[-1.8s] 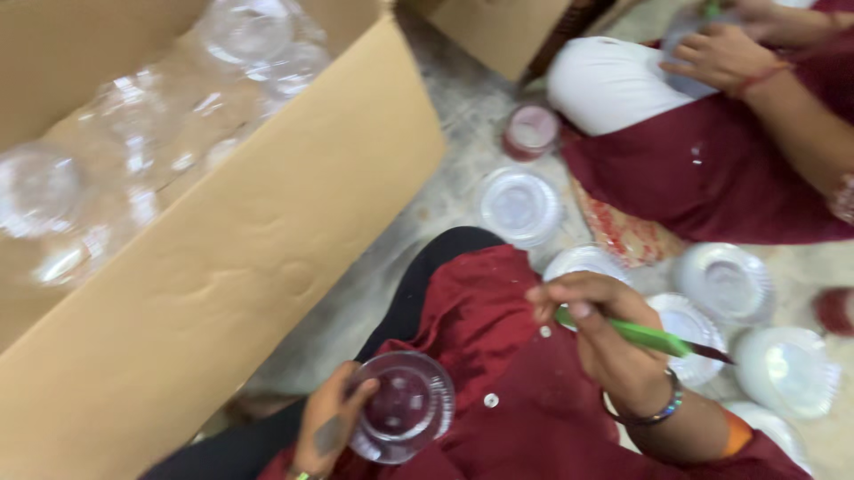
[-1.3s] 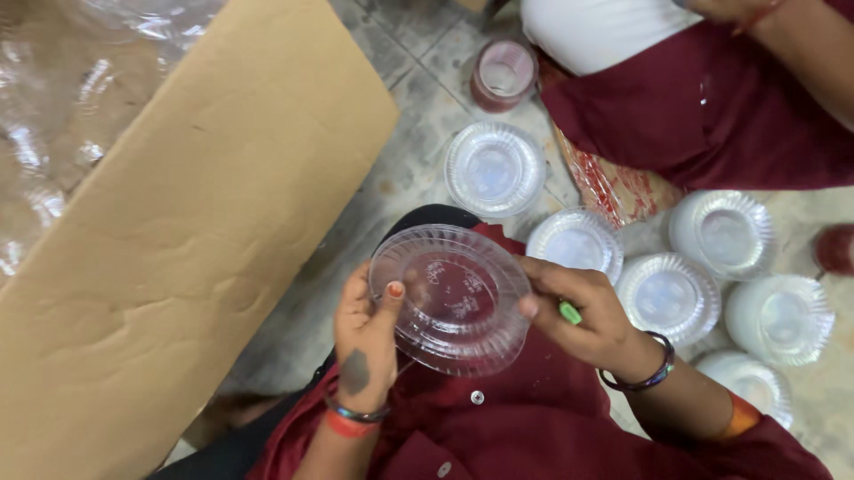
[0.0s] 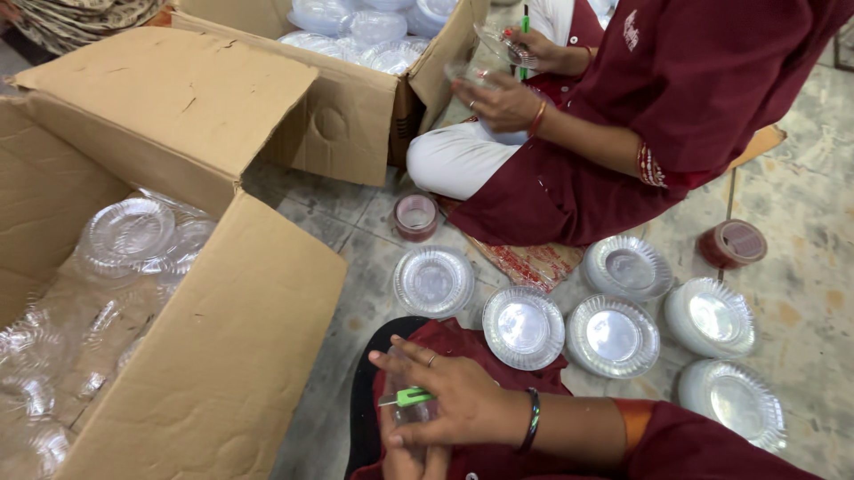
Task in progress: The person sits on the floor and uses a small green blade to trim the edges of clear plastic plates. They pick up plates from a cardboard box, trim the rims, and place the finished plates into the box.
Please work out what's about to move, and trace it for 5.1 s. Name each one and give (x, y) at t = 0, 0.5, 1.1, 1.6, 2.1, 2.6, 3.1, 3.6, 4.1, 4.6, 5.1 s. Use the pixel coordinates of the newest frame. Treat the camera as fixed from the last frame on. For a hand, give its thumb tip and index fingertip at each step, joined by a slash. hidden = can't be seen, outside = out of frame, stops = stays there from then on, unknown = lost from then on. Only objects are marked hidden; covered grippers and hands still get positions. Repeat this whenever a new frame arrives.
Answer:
green utility knife: (411, 396) (437, 407) (458, 403) (463, 380) (470, 399) (469, 398) (542, 387) (531, 379) (504, 407) (511, 391) (513, 390)
thin bunch of clear plastic plates: (411, 407) (431, 416) (442, 412) (441, 399) (441, 412) (443, 411) (455, 373) (440, 414) (432, 400) (445, 396) (447, 394)
left hand: (440, 433)/(388, 384) (445, 454)/(392, 388) (452, 462)/(415, 405) (456, 461)/(425, 405) (467, 472)/(430, 405) (501, 478)/(440, 403) (477, 422)/(477, 379) (427, 451)/(390, 402) (484, 450)/(403, 381) (485, 447)/(414, 375) (482, 446)/(415, 374)
right hand: (401, 447)/(381, 364) (427, 448)/(399, 381) (449, 437)/(410, 376) (460, 417)/(418, 346) (471, 456)/(420, 359) (465, 459)/(425, 357) (506, 413)/(485, 341) (492, 403)/(490, 383) (477, 435)/(461, 407) (489, 437)/(463, 393) (489, 436)/(465, 396)

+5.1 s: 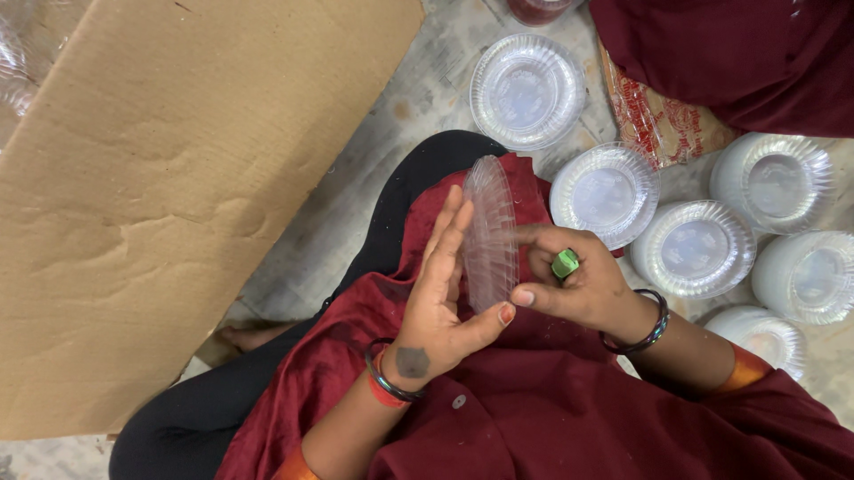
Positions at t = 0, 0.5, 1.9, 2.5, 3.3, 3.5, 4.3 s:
green utility knife: (564, 263) (564, 267) (556, 91) (675, 232) (543, 235) (546, 244) (519, 305)
thin bunch of clear plastic plates: (490, 237) (490, 241) (518, 116) hidden hidden hidden hidden
thick stack of clear plastic plates: (526, 92) (526, 92) (517, 125) (544, 222) (464, 222) (459, 225) (462, 324)
left hand: (511, 310)/(466, 204) (512, 319)/(464, 205) (506, 100)/(488, 104) (505, 258)/(456, 192) (430, 232)/(416, 193) (432, 239)/(407, 195) (447, 308)/(452, 256)
right hand: (516, 295)/(503, 241) (517, 301)/(498, 245) (535, 102)/(553, 84) (586, 178)/(632, 127) (508, 226)/(527, 188) (500, 239)/(530, 198) (508, 357)/(489, 271)

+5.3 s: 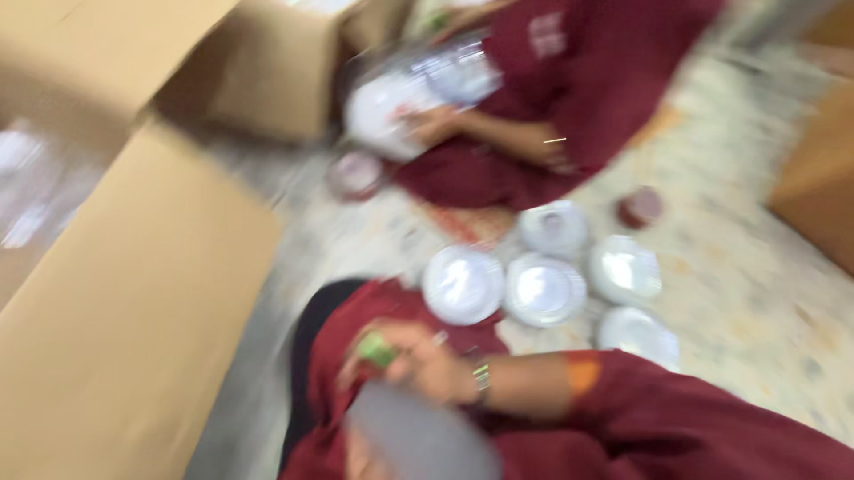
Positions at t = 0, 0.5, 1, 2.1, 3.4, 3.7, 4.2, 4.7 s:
green utility knife: (375, 351) hidden hidden outside (429, 389) (433, 377) (448, 389) (462, 398)
thick stack of clear plastic plates: (422, 435) hidden hidden outside outside outside outside outside

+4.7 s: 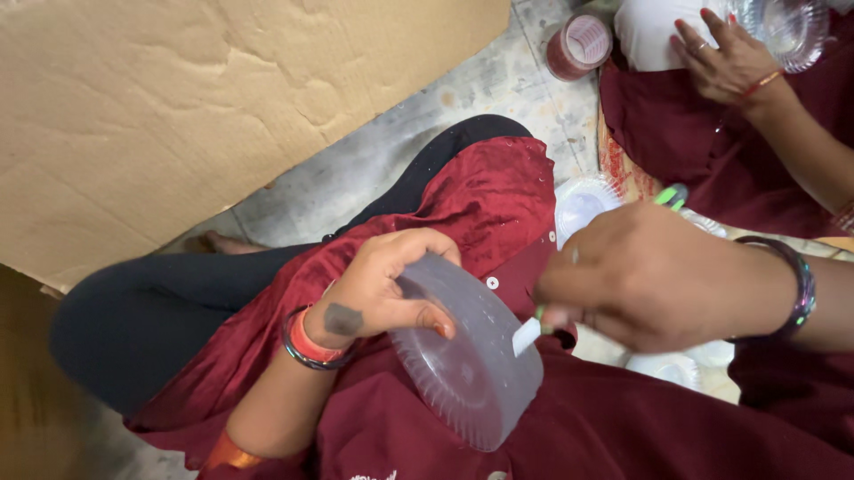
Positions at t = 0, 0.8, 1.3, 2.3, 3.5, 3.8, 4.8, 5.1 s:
green utility knife: (600, 268) (545, 280) (602, 224) (554, 259) (549, 238) (546, 277) (592, 265) (600, 261)
thick stack of clear plastic plates: (467, 349) (463, 341) (455, 295) (482, 221) (495, 246) (500, 274) (508, 286) (511, 285)
left hand: (456, 339)/(457, 274) (450, 324)/(450, 262) (420, 248)/(417, 215) (438, 209)/(440, 183) (481, 315)/(456, 257) (483, 288)/(450, 218) (482, 318)/(502, 235) (489, 319)/(507, 236)
right hand: (543, 314)/(551, 301) (536, 292)/(540, 290) (592, 240)/(560, 220) (507, 287)/(554, 185) (536, 265)/(518, 188) (521, 314)/(504, 233) (569, 283)/(565, 265) (580, 286)/(569, 270)

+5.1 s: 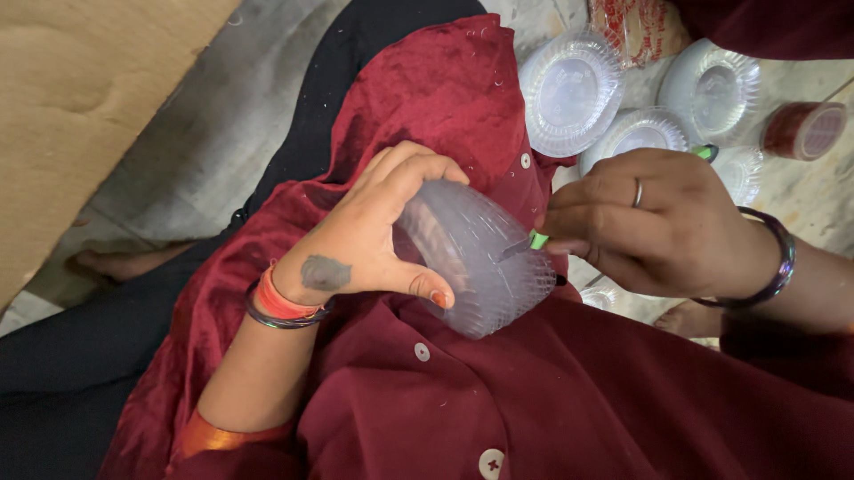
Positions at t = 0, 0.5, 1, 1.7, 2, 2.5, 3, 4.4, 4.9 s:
green utility knife: (600, 207) (572, 235) (581, 208) (575, 150) (583, 153) (593, 196) (594, 199) (585, 225) (579, 188)
thick stack of clear plastic plates: (475, 257) (479, 242) (462, 244) (464, 234) (464, 236) (468, 239) (463, 237) (455, 239) (458, 244)
left hand: (452, 311)/(460, 180) (462, 303)/(457, 169) (426, 317)/(422, 209) (435, 299)/(425, 196) (440, 288)/(425, 199) (447, 287)/(431, 205) (445, 283)/(426, 199) (437, 283)/(419, 201) (433, 284)/(418, 203)
right hand: (571, 244)/(555, 230) (543, 272)/(536, 184) (527, 243)/(511, 180) (539, 186)/(534, 173) (541, 192)/(540, 188) (560, 220)/(562, 224) (556, 228)/(566, 216) (553, 254)/(569, 247) (542, 228)/(559, 220)

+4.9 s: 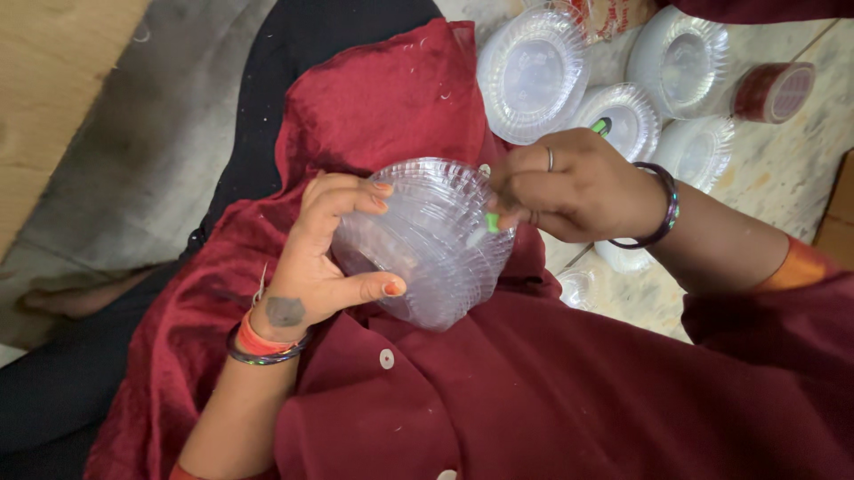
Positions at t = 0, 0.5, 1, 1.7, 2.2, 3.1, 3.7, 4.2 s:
green utility knife: (536, 181) (512, 211) (471, 258) outside outside (525, 52) (597, 3) (141, 87)
thick stack of clear plastic plates: (424, 243) (410, 235) (372, 279) outside outside (448, 10) outside outside
left hand: (399, 289)/(374, 209) (394, 277)/(340, 178) (338, 337)/(325, 242) outside outside (401, 35)/outside outside unknown
right hand: (503, 224)/(519, 216) (488, 289)/(457, 170) (428, 327)/(421, 230) outside outside (511, 101)/(501, 55) (554, 14)/outside (184, 69)/(162, 66)

